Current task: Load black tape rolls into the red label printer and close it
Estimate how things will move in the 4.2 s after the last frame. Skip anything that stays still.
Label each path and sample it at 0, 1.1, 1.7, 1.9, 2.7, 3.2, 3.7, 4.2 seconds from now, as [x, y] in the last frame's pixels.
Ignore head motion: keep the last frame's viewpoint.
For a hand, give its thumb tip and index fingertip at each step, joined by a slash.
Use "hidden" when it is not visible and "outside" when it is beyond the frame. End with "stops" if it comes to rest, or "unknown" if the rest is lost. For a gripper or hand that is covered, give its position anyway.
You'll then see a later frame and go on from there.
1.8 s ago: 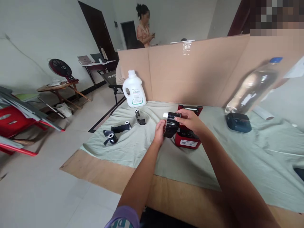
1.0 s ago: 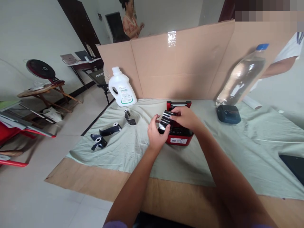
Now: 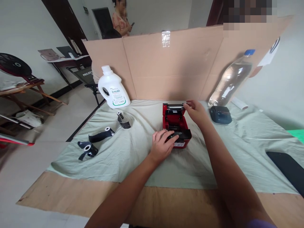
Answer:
black tape roll: [123, 120] [122, 120] [123, 141] stops
left hand: [172, 141]/[178, 137] [123, 115]/[121, 112] [126, 128]/[122, 122] [157, 123]/[156, 118] [167, 126]/[165, 114] stops
right hand: [184, 103]/[185, 103] [186, 125]/[183, 115] stops

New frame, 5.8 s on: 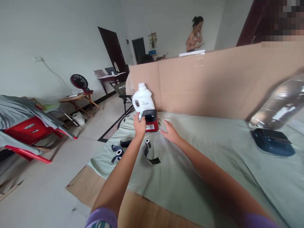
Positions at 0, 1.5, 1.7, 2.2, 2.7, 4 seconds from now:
small black printer: [273, 142] [204, 154] [206, 155] stops
left hand: [147, 118]/[144, 112] outside/[242, 216] [229, 204]/[228, 201] [198, 170]/[198, 151] [200, 172]/[197, 150] unknown
right hand: [160, 131]/[161, 121] [197, 157]/[224, 145] [201, 165]/[225, 147] [203, 170]/[216, 152] stops

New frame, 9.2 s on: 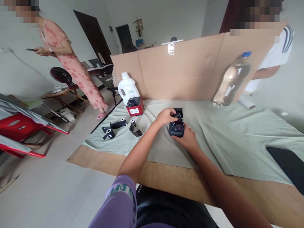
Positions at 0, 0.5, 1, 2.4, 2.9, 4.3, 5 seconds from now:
black tape roll: [134, 127] [134, 127] [134, 127] [175, 123] [177, 125] hidden hidden
black tape roll: [178, 124] [120, 120] [123, 128] stops
left hand: [176, 120]/[176, 116] [120, 123]/[113, 121] [127, 131]/[120, 129] [169, 126]/[168, 121] [173, 133]/[174, 125] [176, 135]/[173, 130] [176, 137]/[176, 134]
right hand: [173, 136]/[182, 123] [173, 136]/[183, 124] [173, 136]/[182, 123] [176, 118]/[175, 116] [179, 122]/[177, 120] [179, 124]/[177, 119] [177, 123]/[174, 119]

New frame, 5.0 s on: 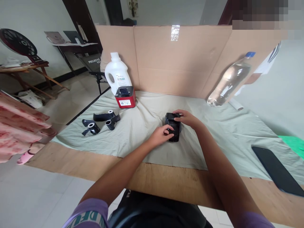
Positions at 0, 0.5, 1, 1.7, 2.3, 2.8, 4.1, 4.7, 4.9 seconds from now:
red label printer: [125, 98] [125, 98] [125, 98] [125, 98] [125, 98] [127, 97] [169, 117] stops
small black printer: [173, 126] [173, 126] [173, 125] [213, 111] [217, 114] stops
left hand: [173, 135]/[173, 131] [174, 135]/[174, 133] [165, 131]/[165, 120] [208, 121]/[206, 105] [206, 117]/[201, 106] [117, 94]/[112, 94] [162, 121]/[158, 112] [163, 125]/[159, 113] [163, 125]/[159, 113]
right hand: [175, 119]/[172, 114] [173, 119]/[172, 113] [173, 119]/[173, 117] [228, 102]/[218, 106] [235, 105]/[230, 105] [135, 102]/[139, 94] [169, 128]/[184, 113] stops

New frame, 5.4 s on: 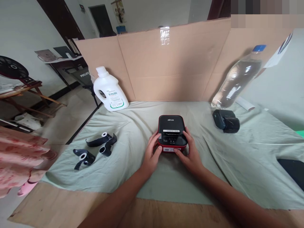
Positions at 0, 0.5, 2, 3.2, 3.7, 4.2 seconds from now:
left hand: [161, 145]/[161, 134] [157, 139]/[162, 136] [156, 142]/[161, 134] stops
right hand: [176, 148]/[183, 131] [176, 147]/[180, 135] [176, 149]/[182, 132] [177, 149]/[182, 132] [185, 132]/[179, 127] unknown

